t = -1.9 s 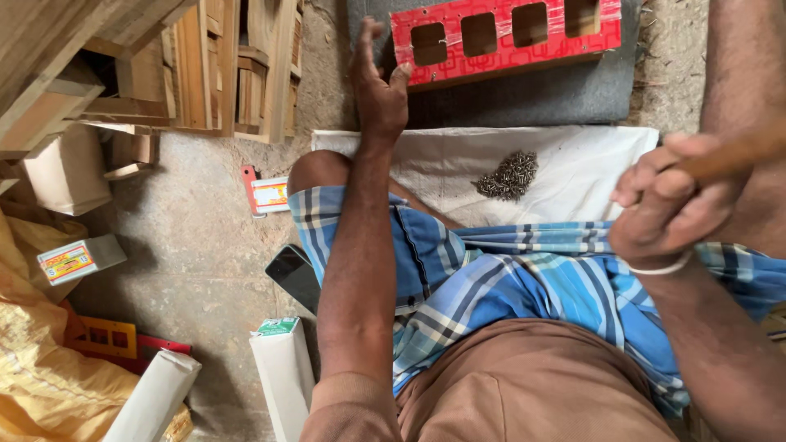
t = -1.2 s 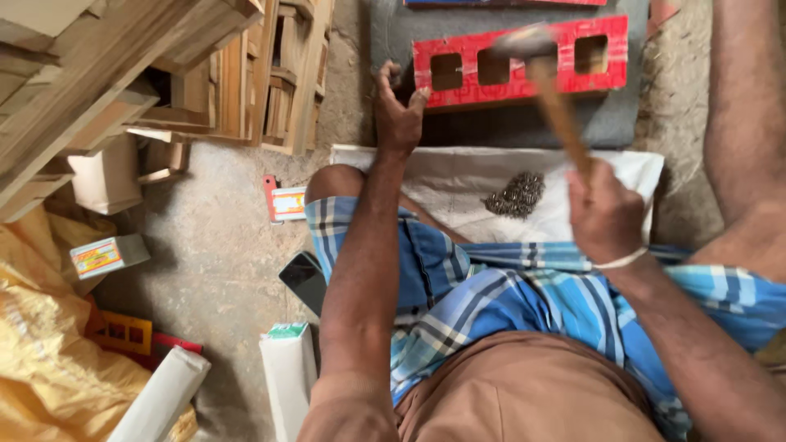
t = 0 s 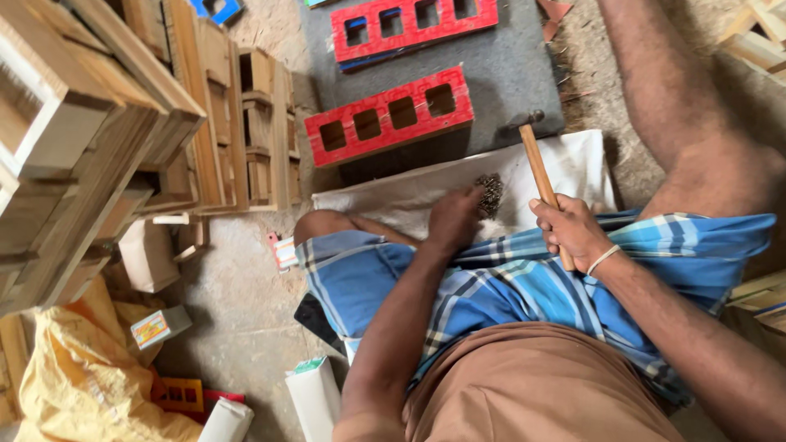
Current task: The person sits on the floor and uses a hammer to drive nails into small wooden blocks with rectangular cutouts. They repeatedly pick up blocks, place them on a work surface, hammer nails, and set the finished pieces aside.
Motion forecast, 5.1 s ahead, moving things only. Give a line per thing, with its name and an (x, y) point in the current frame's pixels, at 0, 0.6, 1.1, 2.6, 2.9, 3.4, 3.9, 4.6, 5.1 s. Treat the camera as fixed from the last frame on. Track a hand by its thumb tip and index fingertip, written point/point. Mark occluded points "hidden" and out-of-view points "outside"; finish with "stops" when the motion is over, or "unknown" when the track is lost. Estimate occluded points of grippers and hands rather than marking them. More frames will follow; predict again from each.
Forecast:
wooden-handled hammer: (542, 182) (527, 149) (521, 142) (491, 97) (485, 113) (532, 161) (549, 183) (542, 185) (542, 182)
wooden box with red four-window face: (389, 119) (389, 119) (389, 119) (380, 115) (381, 114) (397, 105) (432, 118) (424, 97) (422, 100)
left hand: (482, 211)/(480, 192) (463, 195)/(466, 184) (434, 113)/(424, 93) (418, 129)/(414, 80) (420, 127)/(415, 77) (355, 161)/(328, 106) (389, 175)/(387, 173) (426, 155)/(398, 114) (479, 202)/(485, 198)
right hand: (533, 204)/(539, 214) (514, 180)/(520, 191) (524, 177)/(514, 186) (527, 157)/(542, 152) (528, 168)/(547, 171) (564, 209)/(567, 226) (554, 213)/(556, 227) (546, 215)/(545, 216) (541, 211)/(540, 214)

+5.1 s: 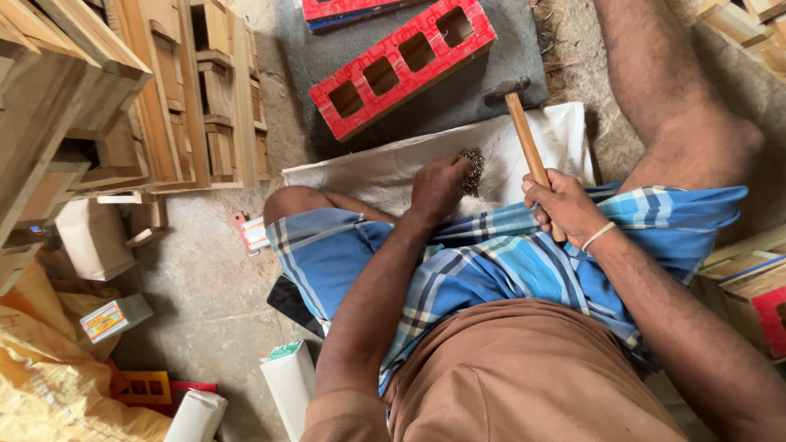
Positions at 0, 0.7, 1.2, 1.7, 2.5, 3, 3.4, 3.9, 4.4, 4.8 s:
wooden-handled hammer: (531, 152) (533, 152) (548, 138) (548, 138) (548, 138) (517, 154) (515, 160) (470, 156) (406, 140) (419, 117)
wooden box with red four-window face: (402, 68) (402, 68) (502, 141) (524, 211) (409, 65) (402, 66) (402, 66) (402, 66) (416, 75) (410, 67)
left hand: (461, 177)/(467, 172) (446, 133)/(422, 81) (509, 158)/(489, 89) (542, 239)/(518, 141) (396, 129)/(388, 65) (468, 184)/(473, 176) (440, 166)/(450, 155) (366, 118)/(351, 96) (370, 116)/(351, 95) (365, 117)/(337, 92)
right hand: (524, 185)/(522, 188) (530, 186)/(537, 162) (557, 152)/(591, 70) (545, 222)/(570, 129) (516, 137)/(550, 87) (530, 198)/(528, 181) (532, 189)/(523, 182) (519, 186)/(509, 196) (471, 178)/(479, 168) (488, 166)/(499, 159)

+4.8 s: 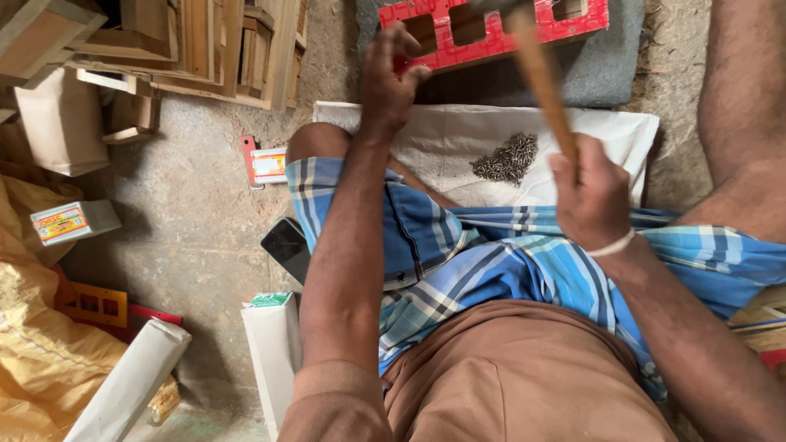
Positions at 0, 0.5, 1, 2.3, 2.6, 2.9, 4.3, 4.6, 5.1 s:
wooden-handled hammer: (544, 88) (609, 103) (580, 121) (571, 204) (571, 204) (571, 204) (774, 102) (606, 137) (647, 173)
long open wooden box: hidden hidden hidden hidden outside outside (489, 36) (489, 32) (468, 35)
left hand: (419, 67)/(399, 29) (401, 57)/(362, 31) (416, 70)/(371, 9) (417, 178)/(420, 121) outside outside (507, 93)/(499, 3) (491, 92)/(494, 1) (493, 34)/outside
right hand: (555, 162)/(564, 157) (548, 132)/(555, 130) (581, 177)/(579, 174) unknown

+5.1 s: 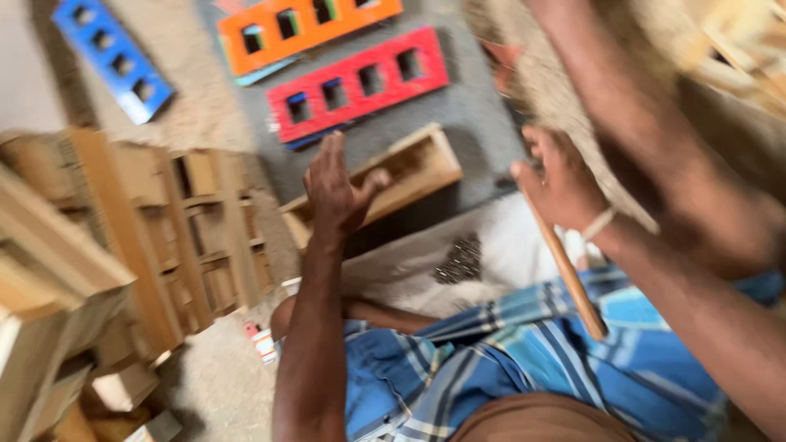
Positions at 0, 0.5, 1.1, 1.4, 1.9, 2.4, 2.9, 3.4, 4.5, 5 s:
wooden-handled hammer: (559, 258) (559, 258) (559, 258) (559, 258) (559, 258) (540, 242) (527, 225) (525, 226) (463, 228) (503, 216)
red four-window panel: (356, 86) (348, 112) (350, 201) (331, 201) (340, 223) stops
left hand: (388, 176)/(336, 133) (303, 148)/(293, 146) (323, 234)/(301, 219) (308, 236)/(287, 223) (326, 234)/(276, 223) (460, 264)/(464, 252) (465, 266)/(465, 261) (452, 256)/(448, 242) (416, 184)/(395, 162) (423, 187)/(404, 160)
right hand: (516, 169)/(527, 131) (446, 98)/(450, 86) (448, 176)/(441, 162) (432, 178)/(425, 166) (461, 208)/(467, 157) (527, 249)/(529, 230) (509, 236)/(510, 222) (513, 240)/(514, 225) (497, 248)/(511, 236) (525, 255)/(520, 251)

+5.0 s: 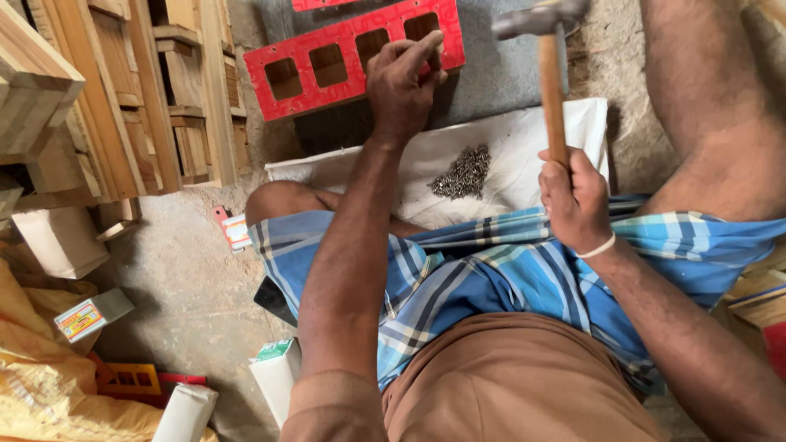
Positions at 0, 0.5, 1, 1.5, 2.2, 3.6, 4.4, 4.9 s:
wooden-handled hammer: (553, 98) (547, 127) (546, 124) (514, 100) (490, 101) (543, 150) (543, 149) (509, 154)
left hand: (444, 77)/(434, 32) (411, 45)/(400, 13) (433, 71)/(430, 35) (438, 71)/(425, 25) (405, 76)/(400, 5) (472, 178)/(474, 174) (470, 168)/(473, 164) (342, 101)/(325, 80)
right hand: (549, 163)/(541, 161) (534, 159)/(527, 174) (536, 157)/(531, 175) (528, 151)/(546, 153) (528, 131)/(546, 132) (535, 180)/(538, 187) (534, 178)/(539, 188) (527, 188)/(520, 198)

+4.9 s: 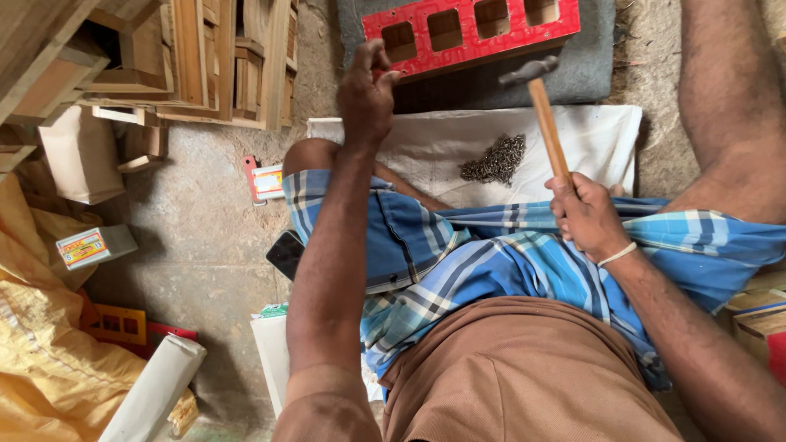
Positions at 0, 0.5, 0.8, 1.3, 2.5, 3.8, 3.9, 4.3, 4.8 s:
wooden-handled hammer: (551, 140) (482, 105) (501, 80) (509, 78) (491, 67) (477, 102) (473, 80) (527, 92) (580, 144)
long open wooden box: (473, 44) (473, 44) (473, 44) (461, 36) (465, 36) (452, 44) (453, 41) (465, 35) (548, 24)
red four-window panel: (470, 27) (470, 27) (470, 27) (460, 21) (462, 22) (452, 27) (451, 25) (463, 19) (544, 6)
left hand: (393, 73)/(384, 47) (414, 74)/(393, 40) (409, 76)/(387, 33) (383, 68)/(347, 46) (385, 67)/(382, 78) (385, 79)/(390, 13) (386, 77)/(392, 12) (387, 82)/(388, 17) (493, 60)/outside
right hand: (557, 181)/(546, 192) (497, 155)/(514, 152) (517, 140)/(533, 137) (509, 119)/(524, 111) (514, 113)/(527, 115) (504, 137)/(523, 121) (501, 131)/(520, 124) (535, 145)/(548, 151) (566, 174)/(558, 187)

